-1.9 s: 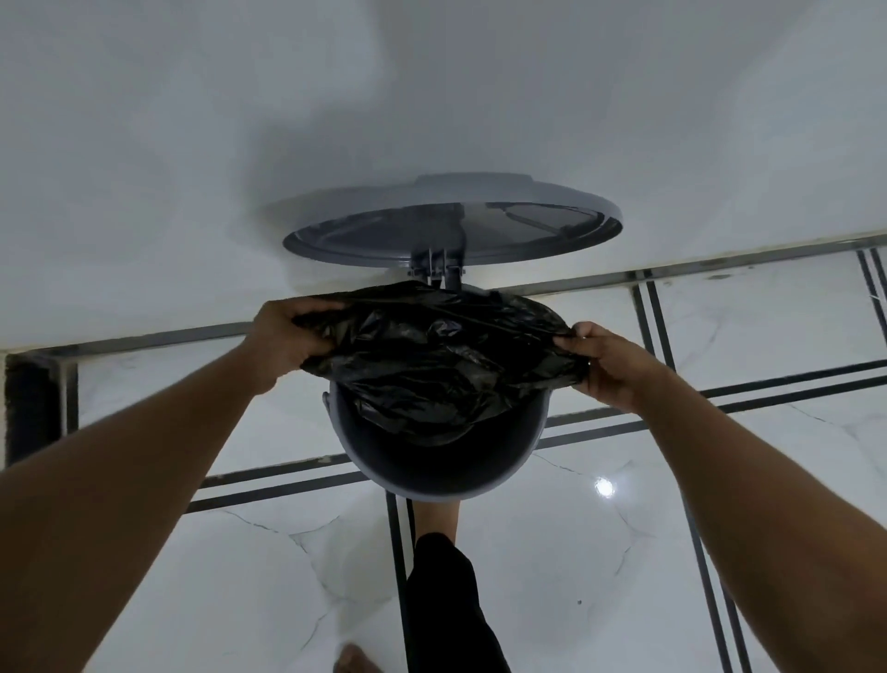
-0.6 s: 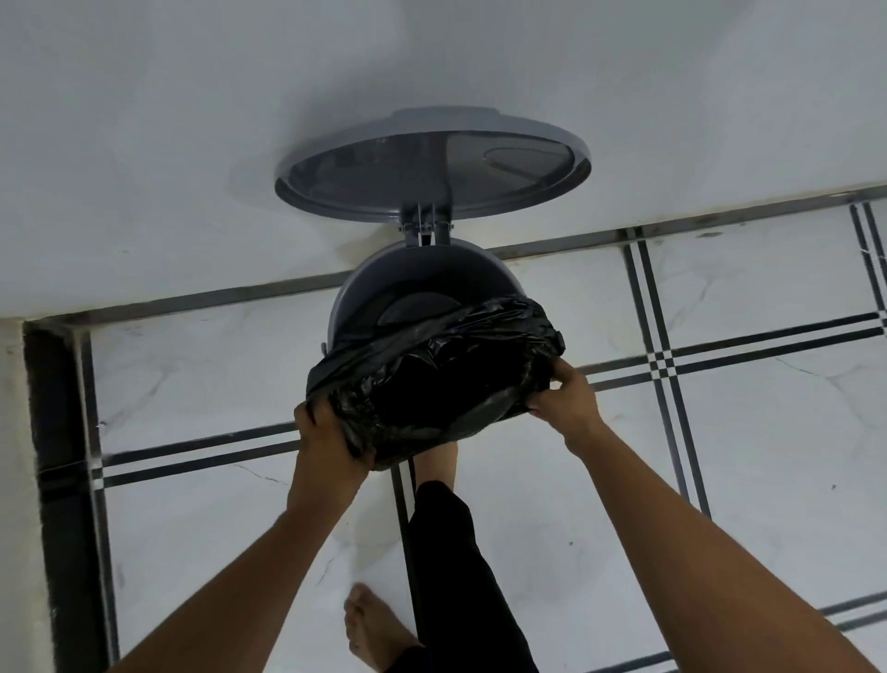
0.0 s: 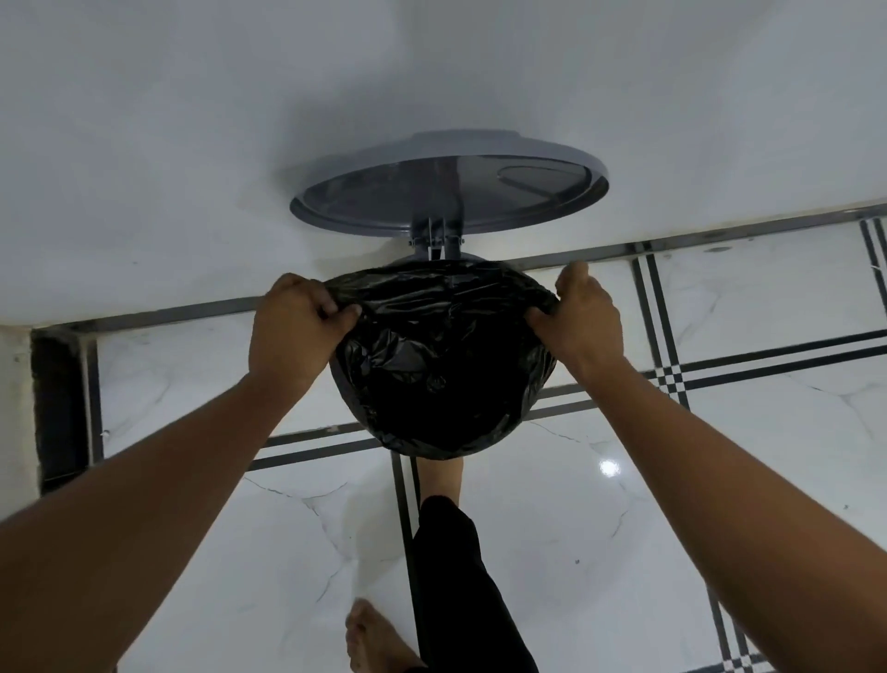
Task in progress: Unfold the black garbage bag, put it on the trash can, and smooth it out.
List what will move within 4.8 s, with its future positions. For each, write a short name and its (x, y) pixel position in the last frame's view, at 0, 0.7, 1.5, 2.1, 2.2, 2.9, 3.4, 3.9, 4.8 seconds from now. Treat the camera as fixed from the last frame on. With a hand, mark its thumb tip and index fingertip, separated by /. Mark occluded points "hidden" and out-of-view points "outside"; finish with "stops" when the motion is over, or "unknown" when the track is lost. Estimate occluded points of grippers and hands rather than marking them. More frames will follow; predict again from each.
left hand: (353, 309)/(331, 316) (340, 302)/(350, 312) (343, 302)/(357, 332) (340, 294)/(348, 301) (340, 296)/(348, 302) (345, 301)/(339, 292) (373, 264)/(372, 276) (345, 313)/(354, 304) (337, 390)/(337, 379)
right hand: (537, 308)/(561, 293) (509, 289)/(477, 275) (426, 378)/(436, 367) (438, 365)/(448, 372) (433, 347)/(439, 348) (463, 317)/(448, 305) (487, 269)/(479, 260) (502, 273)/(502, 287) (550, 351)/(552, 349)

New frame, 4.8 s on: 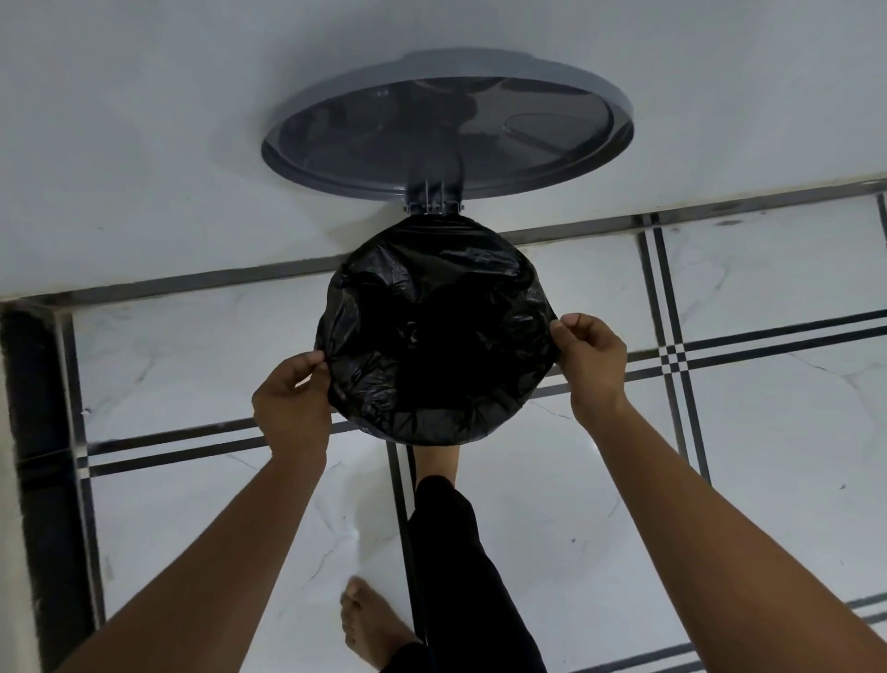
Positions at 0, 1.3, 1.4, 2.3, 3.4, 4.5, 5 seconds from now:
left hand: (326, 369)/(325, 358) (345, 401)/(348, 394) (338, 377)/(343, 382) (335, 387)/(340, 370) (326, 345)/(347, 351) (300, 333)/(308, 348) (353, 256)/(363, 252)
right hand: (554, 329)/(557, 327) (552, 358)/(542, 352) (551, 339)/(541, 340) (548, 339)/(539, 342) (542, 321)/(518, 346) (563, 308)/(556, 315) (479, 224)/(490, 239)

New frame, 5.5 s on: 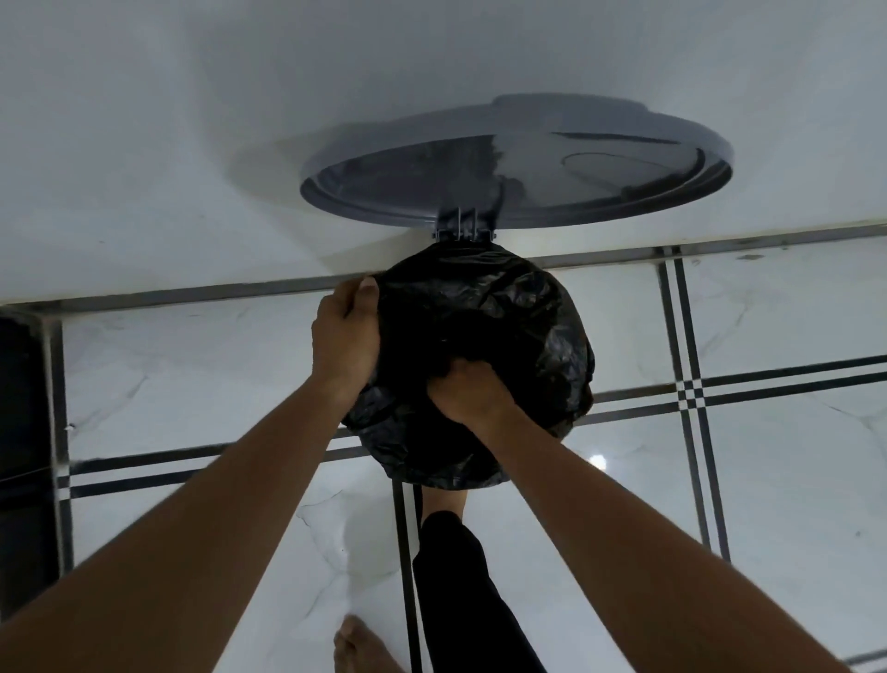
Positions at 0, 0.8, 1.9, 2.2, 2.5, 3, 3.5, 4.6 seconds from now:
left hand: (367, 279)/(380, 281) (355, 285)/(367, 283) (361, 444)/(363, 444) (369, 442)/(347, 436) (367, 442)/(369, 429) (354, 408)/(348, 403) (352, 412)/(355, 403) (336, 374)/(362, 385)
right hand: (440, 380)/(441, 382) (438, 410)/(456, 407) (550, 434)/(536, 430) (549, 446)/(543, 430) (558, 442)/(556, 430) (569, 418)/(561, 388) (578, 385)/(572, 377) (587, 368)/(558, 386)

